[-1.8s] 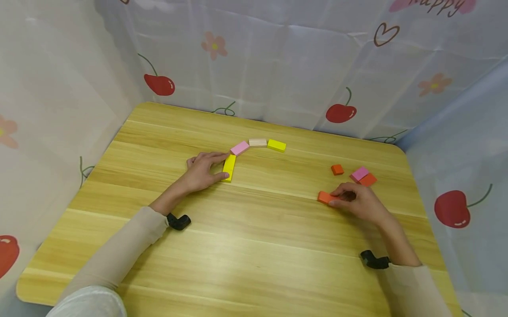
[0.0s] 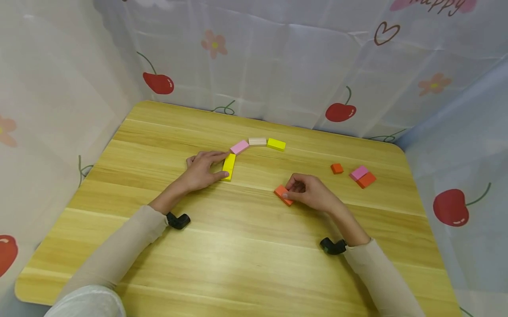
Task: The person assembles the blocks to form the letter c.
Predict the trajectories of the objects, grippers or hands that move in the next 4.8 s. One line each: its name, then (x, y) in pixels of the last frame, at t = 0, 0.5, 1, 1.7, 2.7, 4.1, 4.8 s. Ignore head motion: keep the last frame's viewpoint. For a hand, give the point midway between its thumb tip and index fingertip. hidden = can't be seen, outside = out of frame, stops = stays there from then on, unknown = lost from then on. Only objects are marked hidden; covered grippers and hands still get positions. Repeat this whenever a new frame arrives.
orange rectangular block: (284, 195) (272, 194) (259, 193) (244, 192) (233, 192) stops
right hand: (287, 194) (274, 192) (261, 192) (248, 191) (236, 190) (250, 181) (346, 166)

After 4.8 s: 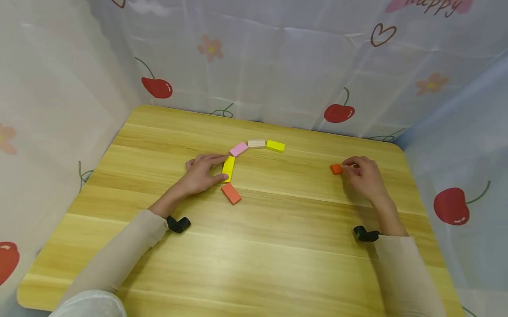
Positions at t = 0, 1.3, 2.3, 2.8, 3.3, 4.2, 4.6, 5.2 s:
bright pink rectangular block: hidden (350, 183) (331, 190) (318, 192) (308, 195) (292, 197) (286, 198) (276, 202)
right hand: (345, 167) (352, 180) (334, 187) (321, 189) (312, 192) (297, 194) (291, 195) (282, 199)

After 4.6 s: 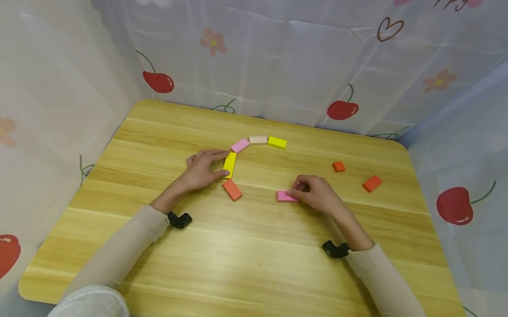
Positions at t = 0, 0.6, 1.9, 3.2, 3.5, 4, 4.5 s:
bright pink rectangular block: (287, 195) (277, 199) (257, 202) (251, 202) stops
right hand: (293, 193) (283, 196) (263, 199) (257, 199) (260, 196) (289, 195) (324, 196)

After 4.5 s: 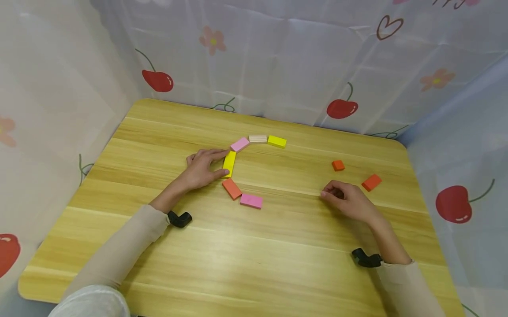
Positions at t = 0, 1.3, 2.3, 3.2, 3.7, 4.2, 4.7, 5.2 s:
orange rectangular block: (371, 182) (368, 186) (357, 192) (343, 198) (332, 200) (321, 202) (313, 202) (302, 203)
right hand: (324, 195) (373, 181) (362, 190) (347, 196) (335, 199) (325, 200) (317, 201) (306, 201)

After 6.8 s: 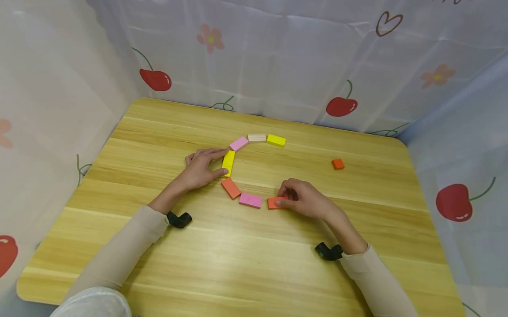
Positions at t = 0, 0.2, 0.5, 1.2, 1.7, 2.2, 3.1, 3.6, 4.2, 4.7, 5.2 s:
small orange square block: (338, 164) (338, 164) (338, 164) (338, 164) (338, 164) (338, 164) (336, 163) (335, 164) (331, 168) (327, 171) (321, 177)
right hand: (280, 202) (279, 201) (278, 201) (275, 200) (292, 191) (335, 167) (341, 163) (339, 163) (336, 166) (332, 170) (325, 175)

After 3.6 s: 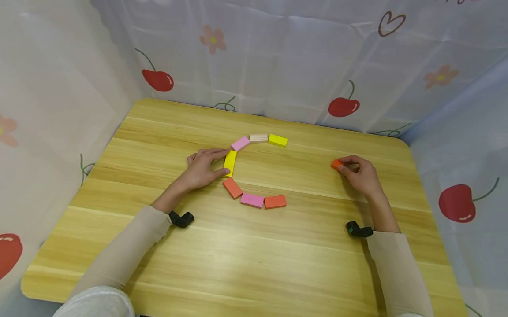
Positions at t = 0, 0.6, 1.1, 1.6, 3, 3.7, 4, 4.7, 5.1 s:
small orange square block: (337, 165) (333, 168) (329, 172) (323, 177) (307, 188) (299, 191) (296, 193) (292, 195) (291, 196)
right hand: (341, 164) (337, 166) (334, 170) (327, 175) (311, 186) (303, 188) (299, 190) (295, 192) (294, 193)

